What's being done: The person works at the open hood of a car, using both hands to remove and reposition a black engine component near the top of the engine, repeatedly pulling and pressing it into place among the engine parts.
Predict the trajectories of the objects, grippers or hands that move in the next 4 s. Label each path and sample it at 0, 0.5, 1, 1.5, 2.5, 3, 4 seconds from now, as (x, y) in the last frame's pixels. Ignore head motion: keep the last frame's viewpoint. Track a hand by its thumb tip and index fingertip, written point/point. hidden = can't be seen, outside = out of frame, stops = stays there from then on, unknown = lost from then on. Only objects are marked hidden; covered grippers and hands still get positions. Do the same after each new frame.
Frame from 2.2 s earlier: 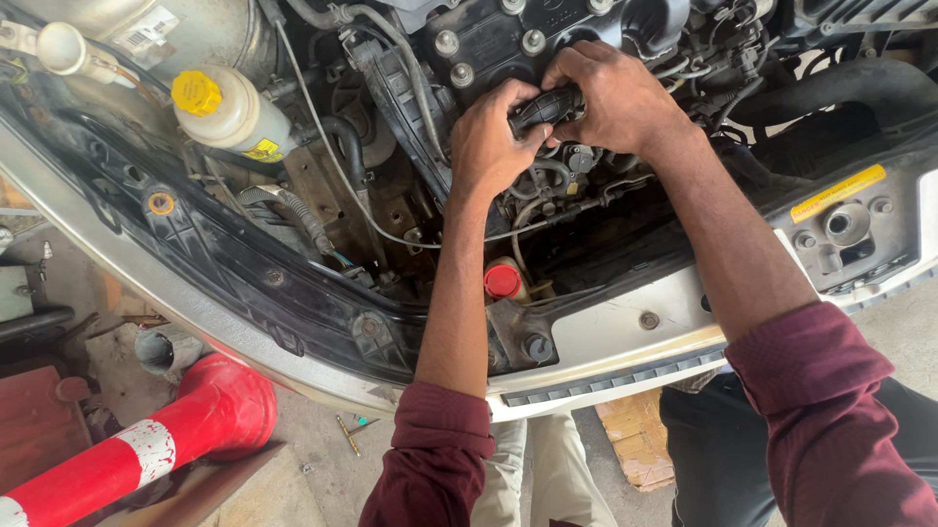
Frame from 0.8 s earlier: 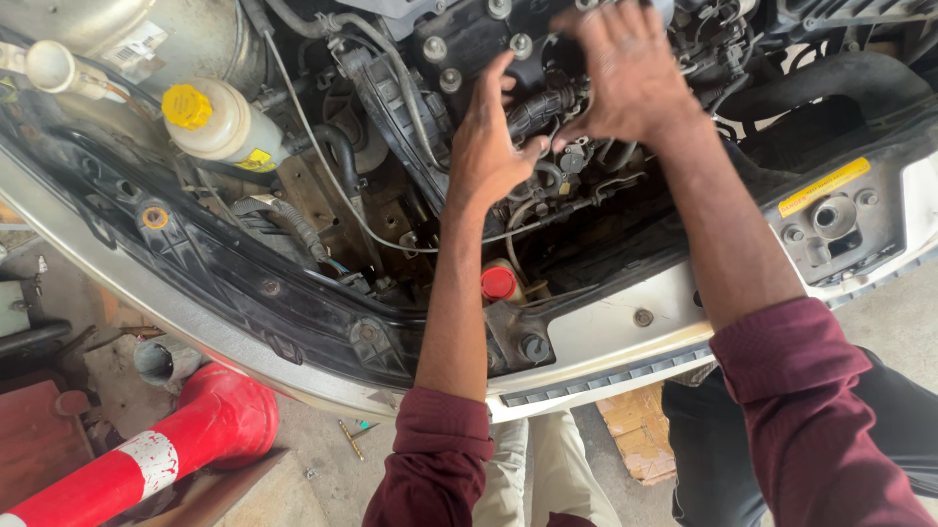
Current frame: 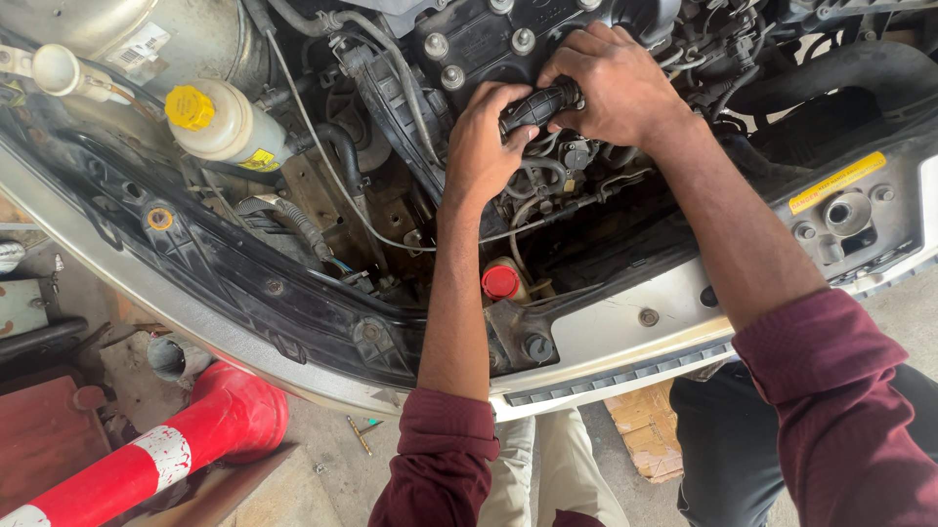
left hand: (536, 133)/(524, 92) (538, 127)/(522, 100) (534, 125)/(523, 100) (538, 132)/(526, 92) (538, 135)/(523, 99) (532, 133)/(527, 107) (527, 93)/(522, 95)
right hand: (556, 131)/(551, 84) (538, 130)/(547, 86) (540, 127)/(545, 87) (543, 136)/(549, 82) (542, 134)/(542, 87) (541, 133)/(547, 97) (546, 109)/(558, 80)

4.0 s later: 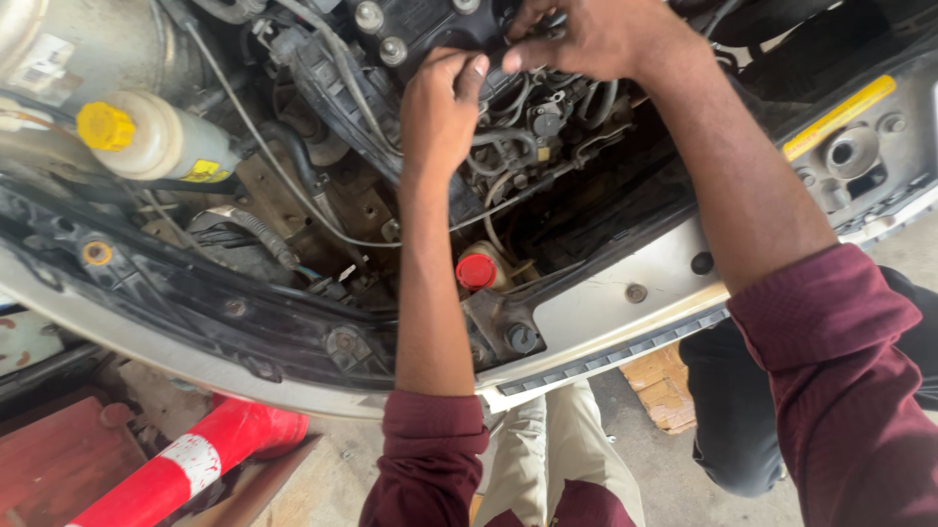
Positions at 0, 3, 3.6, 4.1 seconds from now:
left hand: (485, 53)/(482, 56) (490, 95)/(481, 68) (496, 93)/(481, 56) (502, 98)/(481, 55)
right hand: (509, 68)/(520, 32) (507, 95)/(495, 51) (506, 91)/(502, 65) (508, 108)/(515, 63)

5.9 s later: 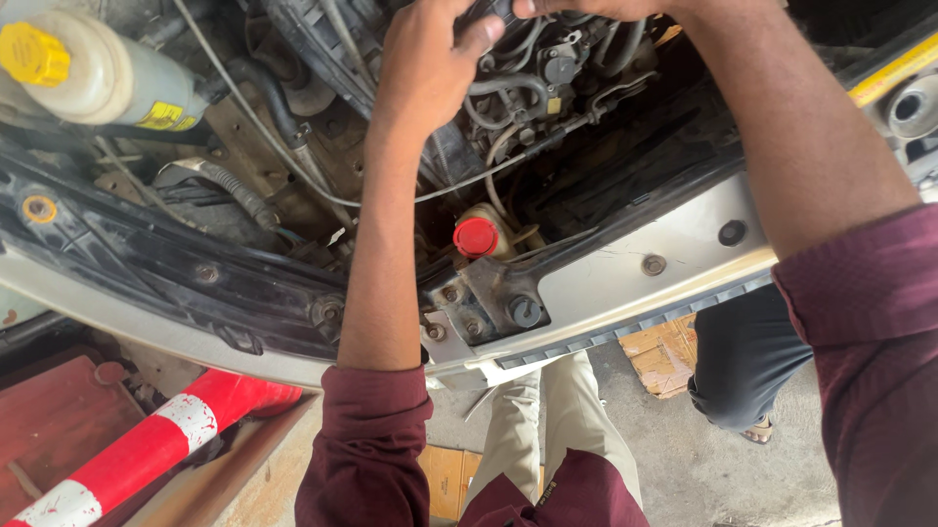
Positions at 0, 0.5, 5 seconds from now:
black ribbed engine hose: (491, 13) (498, 7) outside

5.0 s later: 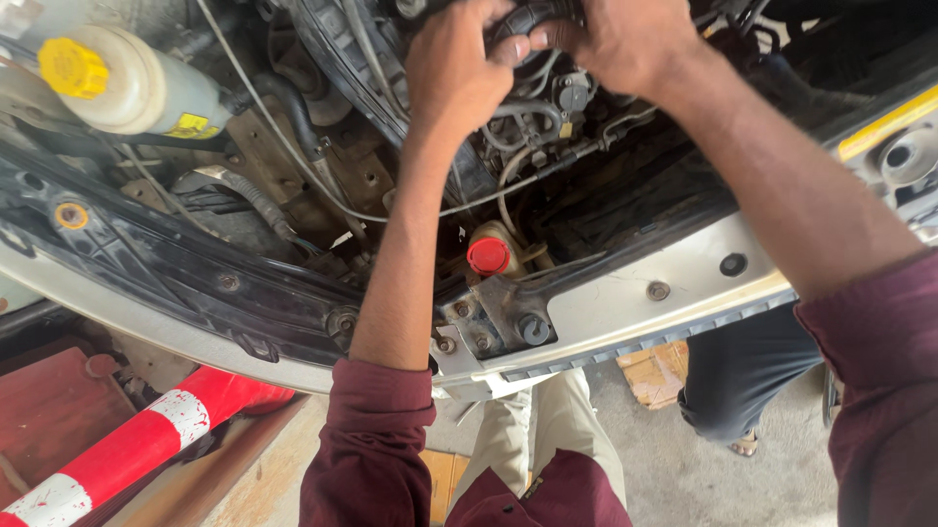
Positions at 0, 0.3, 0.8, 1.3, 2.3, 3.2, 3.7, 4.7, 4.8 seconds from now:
black ribbed engine hose: (531, 19) (539, 15) outside (528, 10) (538, 12) (538, 7) (536, 9) (546, 20) (546, 23)
left hand: (524, 46)/(511, 20) (529, 42)/(513, 10) (542, 2)/outside (524, 29)/outside (542, 39)/(517, 22) (530, 30)/(507, 2) (547, 70)/outside (535, 43)/(509, 33) (531, 44)/(506, 23)

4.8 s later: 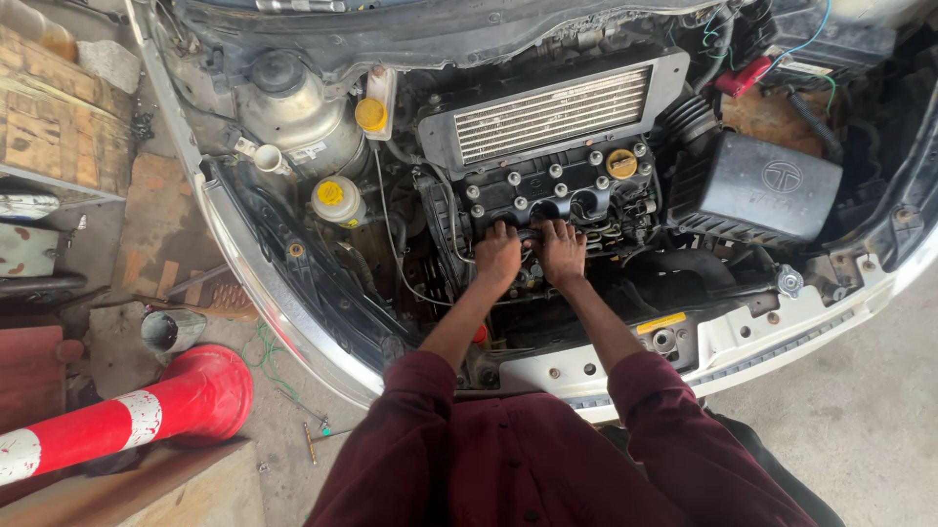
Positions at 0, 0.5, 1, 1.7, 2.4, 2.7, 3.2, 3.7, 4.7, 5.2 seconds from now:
right hand: (524, 240)/(538, 221) (527, 238)/(543, 214) (513, 255)/(528, 206) (513, 240)/(527, 211) (530, 238)/(540, 215) (526, 232)/(537, 211) (513, 241)/(528, 207) (522, 241)/(527, 211) (528, 255)/(525, 237) (519, 243)/(523, 226)

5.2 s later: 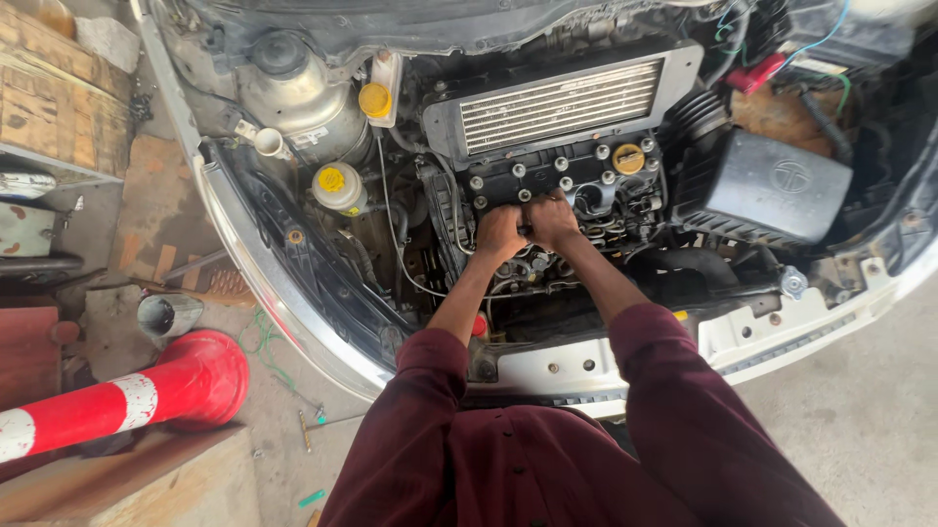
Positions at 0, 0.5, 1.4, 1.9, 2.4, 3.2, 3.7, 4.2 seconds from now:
left hand: (528, 235)/(523, 220) (520, 258)/(510, 212) (509, 238)/(486, 234) (507, 242)/(477, 228) (520, 239)/(484, 233) (519, 234)/(502, 223) (526, 235)/(505, 230) (521, 239)/(499, 240)
right hand: (521, 237)/(526, 219) (538, 282)/(569, 239) (515, 226)/(550, 199) (518, 227)/(547, 201) (520, 231)/(543, 213) (521, 230)/(548, 210) (535, 230)/(563, 218) (532, 233)/(563, 231)

